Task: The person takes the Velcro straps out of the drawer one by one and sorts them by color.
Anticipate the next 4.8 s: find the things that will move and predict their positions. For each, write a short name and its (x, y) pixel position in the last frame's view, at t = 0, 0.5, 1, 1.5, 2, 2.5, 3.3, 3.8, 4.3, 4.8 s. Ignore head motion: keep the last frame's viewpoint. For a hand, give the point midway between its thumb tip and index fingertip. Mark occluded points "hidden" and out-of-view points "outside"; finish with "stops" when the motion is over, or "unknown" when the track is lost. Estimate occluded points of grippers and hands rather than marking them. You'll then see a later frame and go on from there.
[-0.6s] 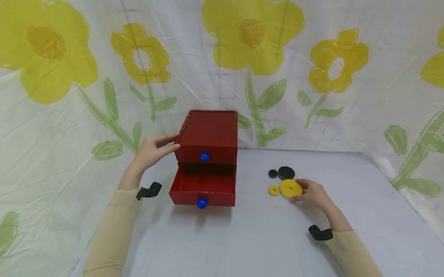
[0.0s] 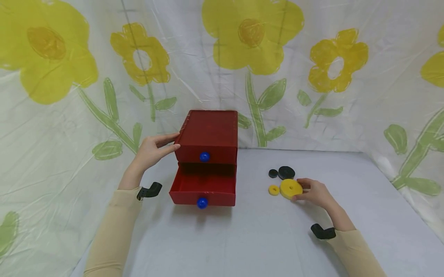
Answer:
red drawer with blue knob: (203, 193) (203, 193) (203, 193) (203, 193) (203, 193) (203, 193) (203, 193) (203, 192) (203, 190) (205, 181)
right hand: (292, 189) (295, 179) (282, 178) (262, 184) (237, 192) (216, 202) (202, 212) (201, 211) (199, 207) (204, 193)

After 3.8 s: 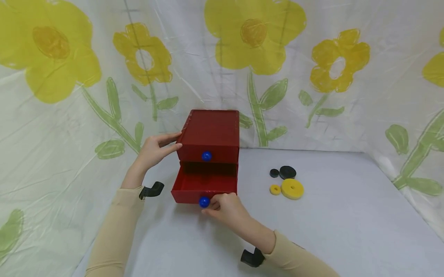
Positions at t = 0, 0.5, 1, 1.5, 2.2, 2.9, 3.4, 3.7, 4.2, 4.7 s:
red drawer with blue knob: (205, 192) (204, 189) (207, 180) (208, 175) (209, 169) stops
right hand: (203, 210) (201, 206) (206, 192) (206, 186) (207, 178) (208, 179) (208, 190) (207, 193) (208, 192) (207, 198)

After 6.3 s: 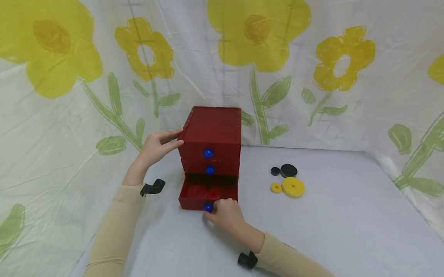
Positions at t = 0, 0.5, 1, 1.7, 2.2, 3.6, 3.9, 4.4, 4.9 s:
small red strap roll: (214, 193) (214, 193) (214, 193) (214, 193) (214, 193) (214, 194) (215, 192) (221, 187) (231, 185)
right hand: (207, 216) (205, 216) (207, 204) (209, 187) (209, 192) (211, 194) (212, 192) (218, 189) (228, 186)

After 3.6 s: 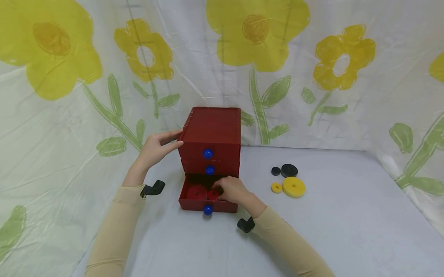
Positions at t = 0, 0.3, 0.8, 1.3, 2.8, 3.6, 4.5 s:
small red strap roll: (214, 195) (215, 192) (221, 188) (230, 186) (269, 193) (279, 203) (281, 207)
right hand: (211, 194) (212, 193) (218, 189) (228, 187) (267, 194) (277, 205) (279, 208)

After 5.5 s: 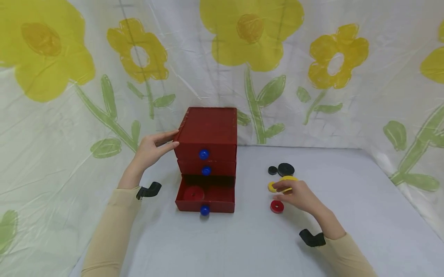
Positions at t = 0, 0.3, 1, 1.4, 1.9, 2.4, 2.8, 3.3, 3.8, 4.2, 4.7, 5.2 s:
large red strap roll: (194, 194) (194, 194) (194, 194) (194, 194) (194, 194) (194, 194) (194, 194) (193, 194) (194, 193) (199, 192) (209, 190) (218, 188)
right hand: (271, 193) (259, 189) (221, 187) (207, 189) (199, 193) (195, 194) (191, 193) (191, 194) (192, 194) (197, 194) (206, 191) (216, 189)

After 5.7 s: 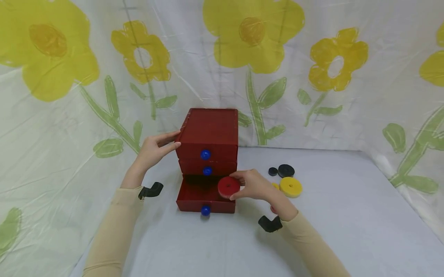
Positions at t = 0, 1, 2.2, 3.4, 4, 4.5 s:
large red strap roll: (229, 187) (256, 191) (281, 195) (298, 206) stops
right hand: (227, 188) (254, 192) (279, 196) (296, 207) stops

